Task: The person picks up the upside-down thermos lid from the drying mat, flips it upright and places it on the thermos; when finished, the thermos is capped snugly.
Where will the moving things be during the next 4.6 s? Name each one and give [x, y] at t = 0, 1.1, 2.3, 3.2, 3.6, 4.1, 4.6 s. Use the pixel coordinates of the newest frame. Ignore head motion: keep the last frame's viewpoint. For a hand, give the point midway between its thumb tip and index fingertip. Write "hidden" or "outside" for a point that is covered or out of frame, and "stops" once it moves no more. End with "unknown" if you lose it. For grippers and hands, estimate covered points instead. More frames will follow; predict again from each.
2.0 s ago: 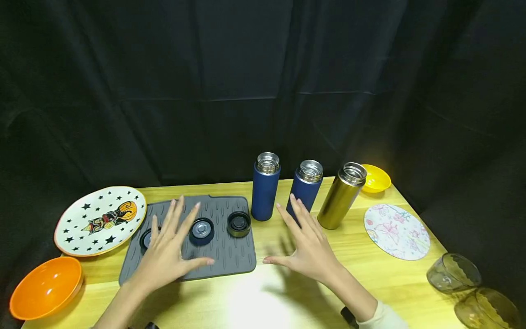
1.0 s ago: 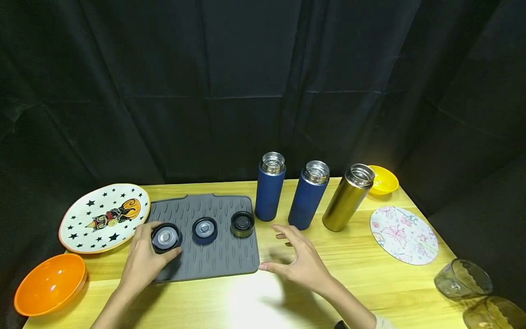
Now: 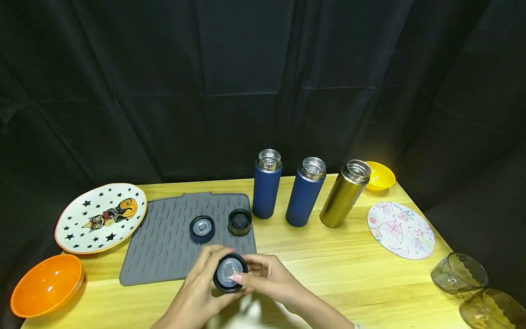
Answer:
blue lid with silver top: [230, 273] [242, 275] [237, 209] [255, 205] [277, 210] [286, 213] [285, 213]
tall blue thermos: [266, 186] [266, 186] [266, 184] [278, 232] [278, 242] stops
left hand: [251, 266] [258, 265] [257, 206] [273, 200] [294, 206] [302, 209] [295, 206]
right hand: [244, 265] [260, 271] [275, 177] [287, 219] [289, 229] stops

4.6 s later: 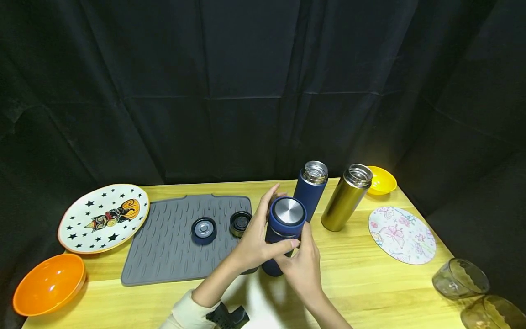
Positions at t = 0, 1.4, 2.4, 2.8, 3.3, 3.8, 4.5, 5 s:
blue lid with silver top: [288, 216] [286, 217] [284, 217] [280, 218] [280, 221] [279, 225] [273, 167] [272, 165]
tall blue thermos: [279, 245] [278, 246] [277, 247] [275, 249] [276, 250] [274, 253] [267, 196] [267, 196]
left hand: [297, 209] [297, 212] [293, 210] [295, 213] [299, 217] [300, 225] [220, 206] [220, 219]
right hand: [290, 229] [287, 230] [286, 231] [283, 232] [288, 236] [283, 232] [278, 181] [280, 185]

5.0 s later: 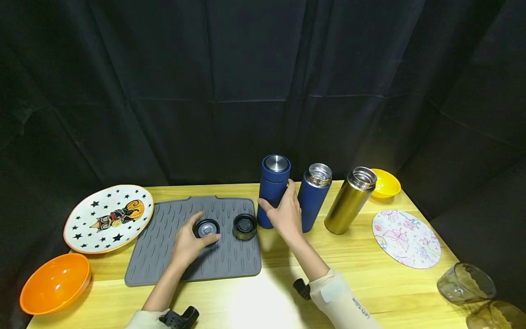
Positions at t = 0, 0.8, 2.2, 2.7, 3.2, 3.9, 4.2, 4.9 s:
blue lid with black display: [206, 231] [220, 240] [255, 267] [253, 277] [243, 263] [241, 246] [243, 237] [263, 229]
blue thermos: [311, 198] [311, 198] [311, 198] [311, 198] [311, 198] [310, 199] [302, 217] [286, 251]
left hand: [223, 220] [236, 235] [265, 258] [275, 269] [267, 258] [264, 242] [266, 232] [285, 226]
right hand: [283, 186] [266, 225] [265, 263] [262, 277] [290, 226] [318, 185] [309, 200] [292, 232]

